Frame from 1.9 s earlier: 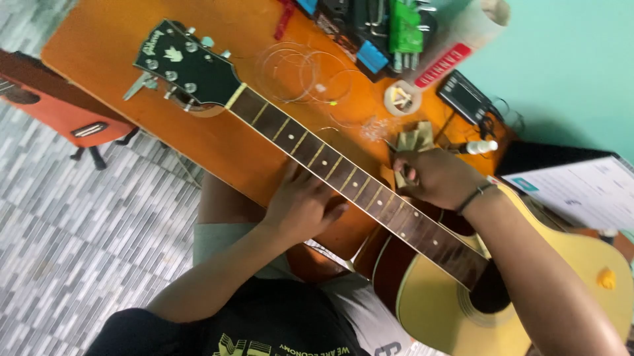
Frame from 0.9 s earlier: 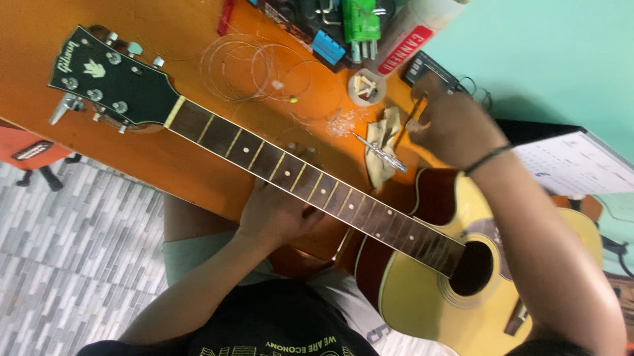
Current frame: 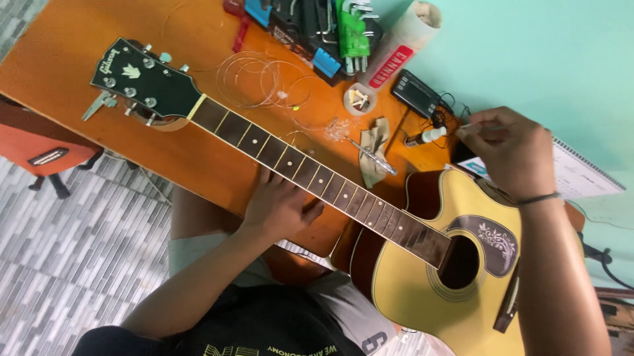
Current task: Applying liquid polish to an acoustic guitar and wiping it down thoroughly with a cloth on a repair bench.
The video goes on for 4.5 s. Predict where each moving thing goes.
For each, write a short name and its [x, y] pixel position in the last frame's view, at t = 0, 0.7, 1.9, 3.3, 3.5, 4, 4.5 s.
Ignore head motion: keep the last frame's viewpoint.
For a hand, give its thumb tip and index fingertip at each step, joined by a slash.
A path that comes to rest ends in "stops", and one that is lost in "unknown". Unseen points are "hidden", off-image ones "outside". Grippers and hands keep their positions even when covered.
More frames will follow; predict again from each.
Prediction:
yellow acoustic guitar: [438, 251] [438, 251] [438, 251] [419, 262] [426, 281] [427, 267] [451, 271]
beige polishing cloth: [374, 150] [374, 150] [372, 154] [344, 131] stops
small grey-brown rag: hidden hidden hidden [513, 204] [513, 204] [513, 204] [487, 188]
left hand: [324, 204]/[299, 205] [324, 206]/[318, 171] [319, 201]/[315, 181] [369, 229]/[378, 209] [383, 251]/[391, 227] [385, 243]/[387, 210] [387, 242]/[387, 204]
right hand: [463, 132]/[471, 126] [442, 137]/[446, 126] [386, 148]/[382, 138] [590, 330]/[593, 323] [590, 346]/[599, 345] [578, 318]/[595, 318] [480, 195]/[486, 196]

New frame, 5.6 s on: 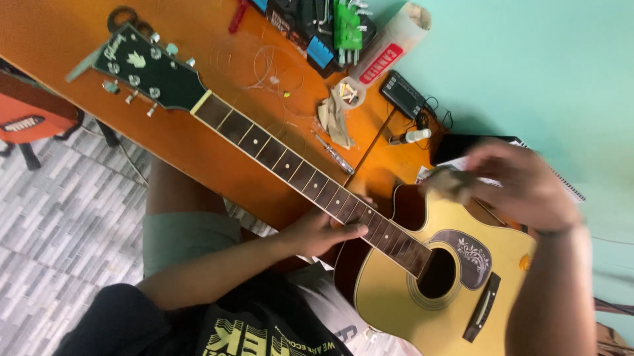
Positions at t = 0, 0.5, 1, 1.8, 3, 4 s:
beige polishing cloth: [334, 121] [338, 111] [361, 203] outside [412, 349] [355, 276]
small grey-brown rag: [448, 184] [384, 169] stops
left hand: [362, 229]/[370, 202] [326, 240]/[326, 213] [318, 251]/[336, 213] outside outside/[392, 343] [355, 225]/[371, 210]
right hand: [470, 193]/[466, 172] [341, 127]/[354, 121] [392, 224]/[396, 229] outside outside [311, 307]/[364, 271]

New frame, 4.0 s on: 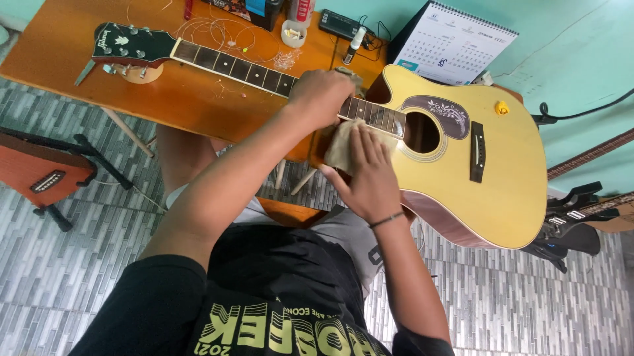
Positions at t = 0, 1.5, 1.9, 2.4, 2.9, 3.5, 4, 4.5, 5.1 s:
yellow acoustic guitar: [398, 125] [399, 120] [402, 127] [404, 124] [393, 120] [403, 122] [414, 109] stops
beige polishing cloth: [349, 144] [381, 131] [400, 132] [390, 103] [401, 75] [431, 118] [457, 93] [449, 113] [440, 94]
left hand: [338, 121]/[345, 102] [327, 96]/[355, 87] [333, 106]/[357, 96] [337, 104]/[360, 95] [345, 104]/[359, 90] [340, 103]/[354, 86] [438, 119]/[427, 121] [430, 125]/[425, 129] [404, 126]/[404, 121]
right hand: [319, 171]/[352, 131] [346, 172]/[363, 139] [348, 176]/[387, 135] [357, 152]/[391, 115] [366, 126]/[401, 97] [437, 152]/[449, 145] [420, 149]/[456, 134] [423, 164]/[442, 154] [423, 159]/[434, 148]

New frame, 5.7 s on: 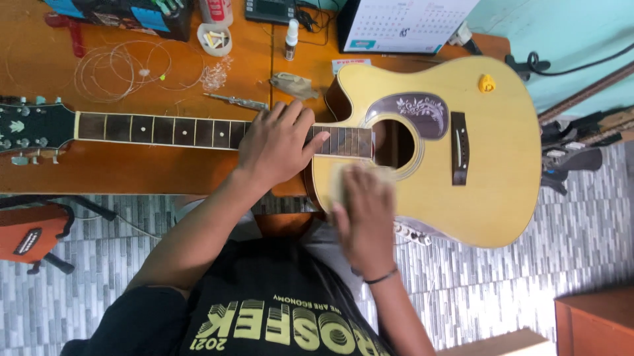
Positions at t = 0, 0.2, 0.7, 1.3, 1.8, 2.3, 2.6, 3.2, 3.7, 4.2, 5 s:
yellow acoustic guitar: [365, 142] [366, 141] [366, 142] [346, 148] [353, 140] [350, 135] [346, 133] [338, 130] [338, 130] [346, 132] [355, 132]
beige polishing cloth: [355, 182] [368, 184] [365, 182] [365, 184] [407, 154] [391, 81] [368, 83] [316, 94] [327, 80] [373, 94] [441, 69]
left hand: [324, 134]/[307, 126] [324, 130]/[303, 127] [327, 133]/[309, 127] [309, 131]/[292, 130] [312, 128]/[293, 130] [307, 121]/[291, 127] [305, 117]/[291, 126] [297, 112]/[287, 114] [299, 111]/[285, 123] [301, 112]/[285, 127] [303, 111]/[288, 123]
right hand: [336, 203]/[344, 170] [333, 201]/[354, 173] [307, 227]/[345, 171] [339, 214]/[367, 167] [364, 187]/[397, 137] [362, 115]/[374, 68] [353, 124]/[351, 76] [313, 156]/[295, 112] [323, 137]/[316, 89] [355, 133]/[370, 87] [412, 88]/[444, 58]

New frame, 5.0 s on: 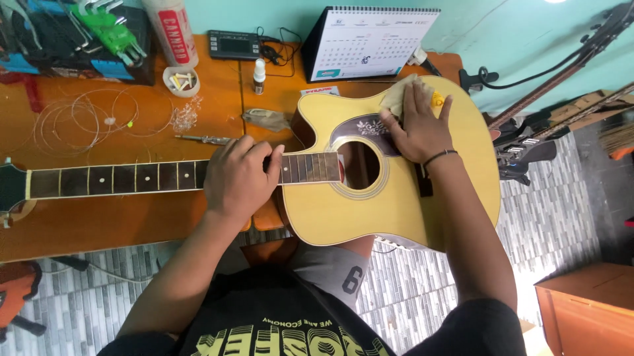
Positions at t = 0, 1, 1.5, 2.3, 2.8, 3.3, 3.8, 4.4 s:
beige polishing cloth: [404, 96] [442, 125] [437, 192] [456, 167] [477, 129] [448, 138] [434, 126] [451, 88]
left hand: [280, 149]/[267, 162] [403, 245]/[367, 155] [381, 240]/[367, 181] [391, 235]/[372, 178] [389, 235]/[372, 178] [395, 235]/[369, 177] [380, 238]/[370, 182] [381, 241]/[369, 183]
right hand: [380, 116]/[406, 85] [410, 144]/[429, 115] [418, 227]/[433, 188] [431, 198]/[439, 161] [457, 149]/[471, 122] [424, 164]/[428, 133] [405, 137]/[418, 122] [421, 98]/[449, 83]

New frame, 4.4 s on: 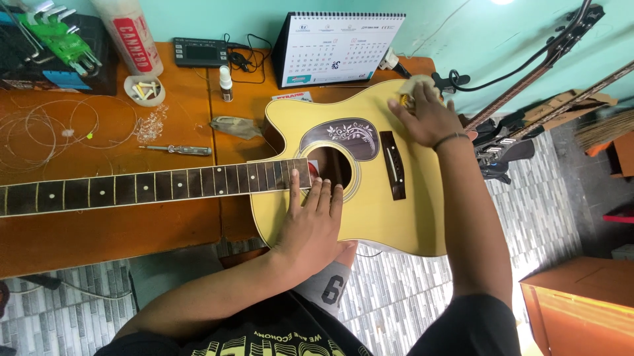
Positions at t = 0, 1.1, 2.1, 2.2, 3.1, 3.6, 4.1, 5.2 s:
yellow acoustic guitar: [302, 173] [303, 174] [302, 173] [303, 173] [305, 173] [308, 173] [317, 163] [311, 168]
beige polishing cloth: [418, 91] [404, 128] [392, 122] [393, 107] [441, 121] [447, 136] [443, 118] [453, 137]
left hand: [352, 248]/[338, 189] [353, 247]/[337, 190] [355, 248]/[338, 189] [354, 248]/[339, 189] [359, 244]/[342, 189] [357, 250]/[348, 177] [367, 207]/[351, 179] [348, 198]/[348, 180]
right hand: [387, 102]/[417, 86] [381, 153]/[399, 121] [375, 150]/[380, 120] [373, 130]/[384, 102] [425, 137]/[435, 116] [436, 164]/[439, 132] [430, 148]/[433, 115] [436, 167]/[444, 143]

